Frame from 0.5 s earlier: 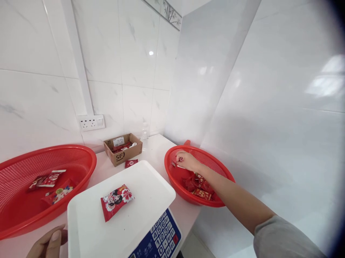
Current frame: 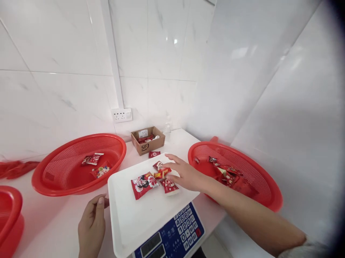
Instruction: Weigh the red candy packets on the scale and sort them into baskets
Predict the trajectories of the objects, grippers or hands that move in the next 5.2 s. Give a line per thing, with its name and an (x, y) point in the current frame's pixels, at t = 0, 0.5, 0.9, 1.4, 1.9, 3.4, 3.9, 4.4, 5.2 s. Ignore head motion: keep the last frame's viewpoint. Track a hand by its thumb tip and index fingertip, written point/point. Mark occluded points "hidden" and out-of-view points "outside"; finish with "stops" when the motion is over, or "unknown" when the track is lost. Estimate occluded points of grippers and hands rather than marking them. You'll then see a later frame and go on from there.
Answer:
large red candy packet with cartoon couple: (144, 184) (144, 184) (144, 184) (144, 184) (144, 184) (144, 184) (144, 184) (144, 184) (136, 182)
red candy packet with round white emblem: (169, 186) (164, 198) (161, 201) (164, 202) (160, 200) (166, 193) (165, 196) stops
small dark red candy packet with white label: (158, 166) (158, 168) (158, 168) (158, 168) (158, 168) (158, 168) (158, 168) (155, 169) (155, 174)
small gold and red candy: (159, 175) (155, 179) (150, 185) (151, 187) (147, 198) (150, 199) stops
small orange-red candy: (167, 171) (166, 172) (166, 172) (160, 182) (161, 178) (177, 172) hidden hidden hidden
left hand: (102, 199)/(104, 198) (103, 200)/(106, 198) (102, 200)/(106, 198) (101, 201)/(105, 199) (101, 200)/(105, 199) (158, 221)/(160, 200) (153, 201)/(145, 174) (154, 199)/(148, 177) (154, 178)/(151, 180)
right hand: (168, 178)/(161, 169) (160, 199)/(154, 184) (155, 204)/(149, 188) (162, 188)/(157, 179) (153, 211)/(147, 193) (168, 194)/(160, 187) (164, 186)/(157, 176) (164, 177)/(154, 175) (161, 171)/(157, 171)

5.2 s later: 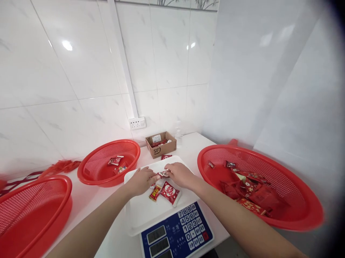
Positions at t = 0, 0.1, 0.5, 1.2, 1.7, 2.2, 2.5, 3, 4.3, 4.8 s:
large red candy packet with cartoon couple: (143, 179) (143, 178) (142, 177) (149, 181) (148, 183) (149, 173) (151, 172) (154, 171) stops
small dark red candy packet with white label: (164, 174) (165, 176) (164, 174) (163, 167) (162, 177) (158, 179) (156, 180) (151, 181) hidden hidden
left hand: (160, 176)/(159, 179) (162, 173)/(160, 173) (162, 178)/(162, 178) (151, 176)/(153, 173) (149, 182)/(146, 178) (143, 170)/(144, 171) (154, 171)/(154, 163) (154, 170)/(150, 177) (153, 172)/(154, 172) (155, 172)/(158, 174)
right hand: (168, 172)/(165, 171) (166, 173)/(164, 168) (166, 178)/(167, 175) (161, 171)/(168, 175) (164, 172)/(162, 166) (151, 176)/(156, 179) (157, 174)/(158, 178) (155, 177)/(162, 178) (158, 168)/(169, 174) (159, 167)/(167, 175)

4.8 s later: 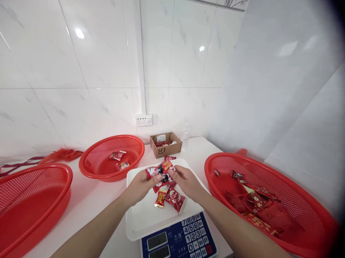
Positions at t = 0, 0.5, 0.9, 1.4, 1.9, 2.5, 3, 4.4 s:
large red candy packet with cartoon couple: (161, 175) (160, 175) (158, 175) (165, 171) (169, 179) (167, 179) stops
left hand: (165, 175)/(166, 177) (164, 176)/(165, 180) (168, 180)/(162, 185) (162, 172)/(161, 184) (167, 180)/(168, 191) (168, 180)/(170, 188) (171, 184)/(174, 191) (172, 187)/(166, 201)
right hand: (168, 169)/(175, 178) (169, 169)/(173, 179) (168, 171)/(167, 181) (171, 173)/(165, 176) (170, 182)/(162, 186) (170, 185)/(159, 186) (174, 180)/(175, 191) (173, 180)/(175, 189)

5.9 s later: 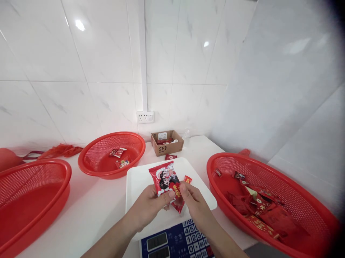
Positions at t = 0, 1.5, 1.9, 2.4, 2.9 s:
large red candy packet with cartoon couple: (165, 180) (151, 181) stops
left hand: (177, 190)/(176, 198) (164, 201)/(161, 180) (173, 207)/(171, 184) (173, 212)/(171, 186) (170, 204)/(168, 184)
right hand: (179, 181)/(179, 198) (176, 201)/(166, 194) (182, 192)/(175, 184) (173, 189)/(168, 179) (172, 196)/(167, 183)

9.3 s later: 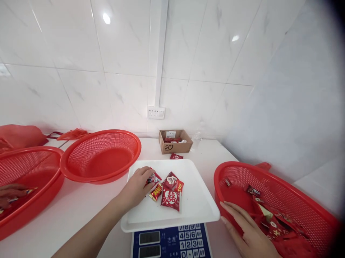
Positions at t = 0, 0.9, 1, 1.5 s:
large red candy packet with cartoon couple: (153, 180) (117, 170) stops
red candy packet with round white emblem: (171, 199) (178, 197) (178, 197) (182, 191)
small dark red candy packet with white label: (171, 181) (179, 181) (179, 180) hidden
left hand: (152, 182)/(157, 174) (188, 214)/(188, 188) (188, 211)/(188, 189) (184, 195)/(186, 188)

